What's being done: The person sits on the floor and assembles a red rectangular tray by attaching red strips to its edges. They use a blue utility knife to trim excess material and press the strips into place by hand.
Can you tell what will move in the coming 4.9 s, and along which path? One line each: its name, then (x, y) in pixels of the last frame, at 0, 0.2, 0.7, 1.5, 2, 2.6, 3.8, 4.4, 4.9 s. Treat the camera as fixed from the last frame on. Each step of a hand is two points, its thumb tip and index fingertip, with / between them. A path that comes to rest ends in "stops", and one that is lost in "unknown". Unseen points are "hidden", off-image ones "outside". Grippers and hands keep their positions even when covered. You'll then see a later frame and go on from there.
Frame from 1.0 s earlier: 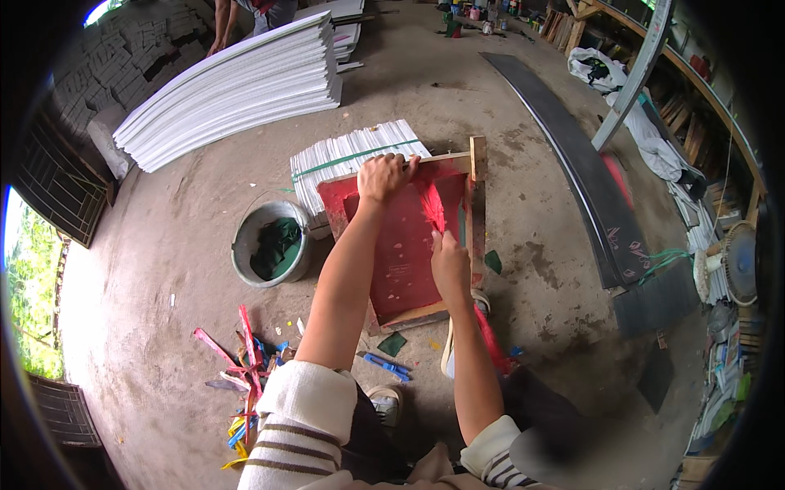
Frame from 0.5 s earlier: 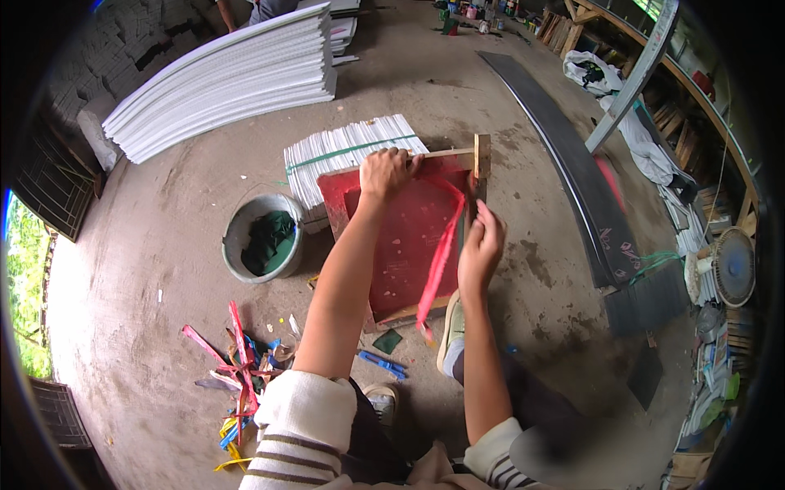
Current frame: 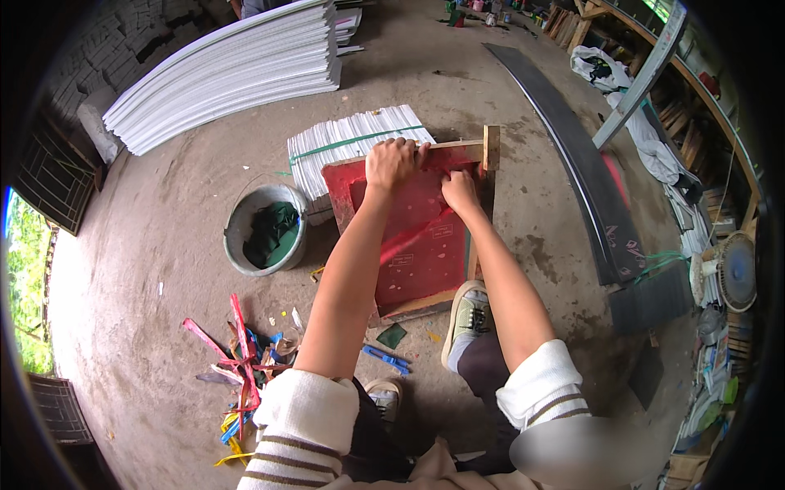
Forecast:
red wooden-framed screen tray: (412, 229) (410, 225) (408, 235) (415, 240) (409, 230) (410, 246) (401, 232) (408, 226) (406, 239)
long red tape strip: (412, 235) (405, 234) (412, 273) (402, 297) (405, 298) (410, 328) (421, 288) (480, 345) (459, 365)
left hand: (426, 146)/(407, 156) (419, 142)/(402, 151) (422, 147)/(405, 158) (368, 151)/(353, 149) (331, 141)/(335, 153) (337, 161)/(336, 174) (322, 141)/(324, 153) (326, 144)/(326, 153) (327, 153)/(321, 165)
right hand: (439, 173)/(445, 170) (432, 166)/(431, 175) (425, 192)/(428, 201) (427, 215)/(431, 222) (413, 214)/(420, 221) (425, 265)/(430, 259) (381, 176)/(386, 183) (440, 298)/(444, 299) (463, 280)/(451, 281)

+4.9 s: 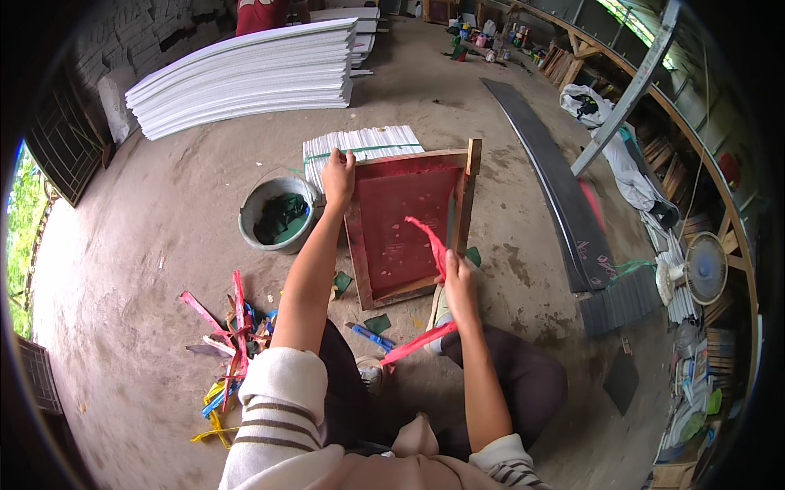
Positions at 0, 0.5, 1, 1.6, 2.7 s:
red wooden-framed screen tray: (406, 225) (416, 234) (393, 223) (393, 230) (370, 235)
long red tape strip: (445, 327) (544, 284) (524, 264) (472, 254) (256, 220)
left hand: (352, 150)/(344, 160) (379, 218)/(347, 193) (362, 240)/(342, 221) (358, 232)/(343, 214) (226, 301)/(222, 293)
right hand: (451, 251)/(441, 257) (520, 196)/(518, 219) (478, 228)/(477, 242) (445, 193)/(440, 203) (269, 168)/(258, 169)

